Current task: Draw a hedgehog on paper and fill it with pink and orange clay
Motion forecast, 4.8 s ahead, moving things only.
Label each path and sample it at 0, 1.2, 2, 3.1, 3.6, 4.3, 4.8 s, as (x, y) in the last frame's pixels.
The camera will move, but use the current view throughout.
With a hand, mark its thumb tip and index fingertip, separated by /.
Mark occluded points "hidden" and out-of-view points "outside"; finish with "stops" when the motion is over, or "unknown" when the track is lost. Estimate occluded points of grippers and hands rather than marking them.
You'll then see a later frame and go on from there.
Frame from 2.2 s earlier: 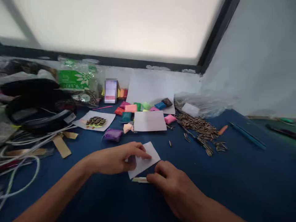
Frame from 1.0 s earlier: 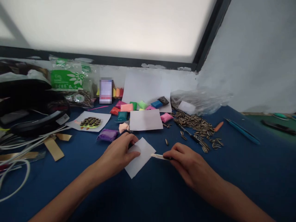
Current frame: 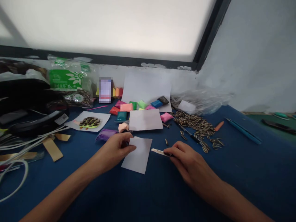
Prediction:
white paper piece with pen line: (138, 155) (141, 156) (141, 156) (153, 165) (160, 171) (159, 167) (150, 168)
blank white paper piece: (137, 155) (140, 155) (140, 155) (145, 159) (135, 143) (129, 134) (125, 133)
silver utility knife: (160, 152) (152, 170) (152, 177) (175, 139) (195, 154) stops
left hand: (137, 145)/(131, 147) (134, 168)/(147, 156) (133, 166)/(147, 157) (150, 151)/(145, 153) (135, 136)/(135, 134) (118, 127)/(126, 119) (146, 152)/(145, 157)
right hand: (172, 156)/(163, 154) (165, 169)/(155, 173) (165, 172)/(156, 179) (172, 149)/(168, 143) (169, 157)/(166, 164) (171, 156)/(161, 149) (164, 163)/(166, 160)

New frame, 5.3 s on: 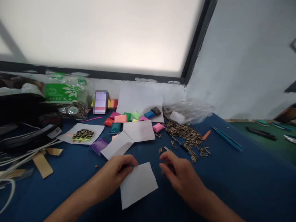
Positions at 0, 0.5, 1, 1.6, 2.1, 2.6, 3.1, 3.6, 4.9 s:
white paper piece with pen line: (138, 185) (141, 183) (141, 183) (143, 189) (140, 188) (136, 192) stops
blank white paper piece: (117, 146) (123, 141) (127, 143) (130, 154) (130, 154) (130, 154) (131, 156) (130, 157) (120, 143)
silver utility knife: (167, 150) (173, 155) (178, 158) (186, 161) stops
black pen: (178, 142) (178, 142) (178, 142) (178, 142) (178, 139) (158, 169) (165, 165) (171, 178) (175, 175)
left hand: (137, 168)/(139, 172) (123, 153)/(126, 140) (115, 148)/(127, 139) (137, 177)/(140, 178) (130, 176)/(139, 172) (126, 173)/(131, 176) (122, 158)/(127, 158) (123, 156)/(122, 153) (124, 178)/(127, 174)
right hand: (162, 165)/(160, 164) (185, 161)/(179, 162) (166, 163)/(162, 161) (171, 155)/(162, 154) (182, 142)/(176, 137) (172, 181)/(154, 168) (169, 159)/(160, 163) (162, 158)/(165, 179) (160, 164)/(158, 181)

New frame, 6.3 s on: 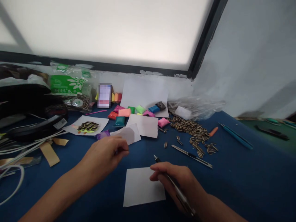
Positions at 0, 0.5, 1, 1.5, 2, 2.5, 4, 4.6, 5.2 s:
white paper piece with pen line: (143, 186) (142, 186) (137, 188) (136, 187) stops
black pen: (174, 185) (172, 170) (158, 170) (157, 173) (155, 174) stops
left hand: (125, 150)/(125, 154) (131, 169)/(132, 169) (131, 170)/(133, 171) (126, 173)/(133, 170) (125, 174)/(131, 172) (125, 175)/(131, 172) stops
right hand: (158, 176)/(149, 170) (151, 174)/(150, 175) (139, 178)/(142, 179) (139, 183)/(138, 180) (138, 183)/(136, 182) (138, 176)/(136, 180) stops

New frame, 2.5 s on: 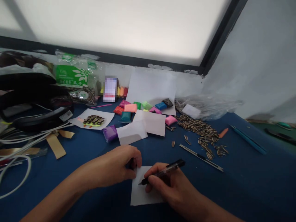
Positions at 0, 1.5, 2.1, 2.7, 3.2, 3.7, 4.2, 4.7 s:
right hand: (147, 176)/(144, 180) (146, 177)/(142, 179) (146, 178)/(142, 180) (146, 177)/(142, 180) (148, 181)/(142, 181) stops

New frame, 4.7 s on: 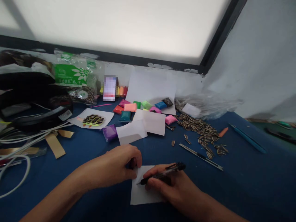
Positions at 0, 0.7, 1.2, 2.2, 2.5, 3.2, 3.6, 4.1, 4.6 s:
white paper piece with pen line: (144, 187) (146, 187) (147, 187) (148, 186) stops
black pen: (161, 175) (164, 173) (166, 173) (169, 170) stops
left hand: (132, 173)/(137, 170) (132, 173)/(137, 170) (131, 173)/(137, 169) (132, 173)/(137, 169) (131, 181)/(137, 169) (130, 182)/(137, 170) (129, 182)/(137, 170) (130, 183)/(140, 171) (132, 186)/(141, 172)
right hand: (148, 181)/(142, 180) (149, 179)/(145, 179) (150, 178)/(148, 179) (152, 176)/(152, 176) (153, 177)/(153, 177) (154, 176)/(153, 177) (155, 174)/(153, 176) stops

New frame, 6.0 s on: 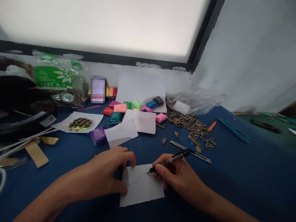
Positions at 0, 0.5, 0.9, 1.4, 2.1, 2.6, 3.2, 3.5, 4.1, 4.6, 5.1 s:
black pen: (169, 162) (172, 161) (173, 162) (175, 163) stops
left hand: (121, 186)/(131, 172) (121, 186)/(131, 172) (121, 188)/(137, 169) (119, 187)/(143, 164) (134, 190)/(148, 172) (134, 188)/(153, 172) (133, 189)/(148, 170) (133, 190)/(149, 172) (135, 189)/(152, 171) (135, 189)/(151, 170) (135, 189)/(145, 170)
right hand: (151, 165)/(153, 170) (155, 163)/(158, 172) (156, 164)/(160, 172) (157, 165)/(159, 173) (157, 165)/(157, 171) (158, 166)/(160, 172) (156, 166)/(157, 174) (157, 166)/(159, 174) (159, 166)/(162, 174) (161, 165)/(164, 174) (158, 165)/(159, 172)

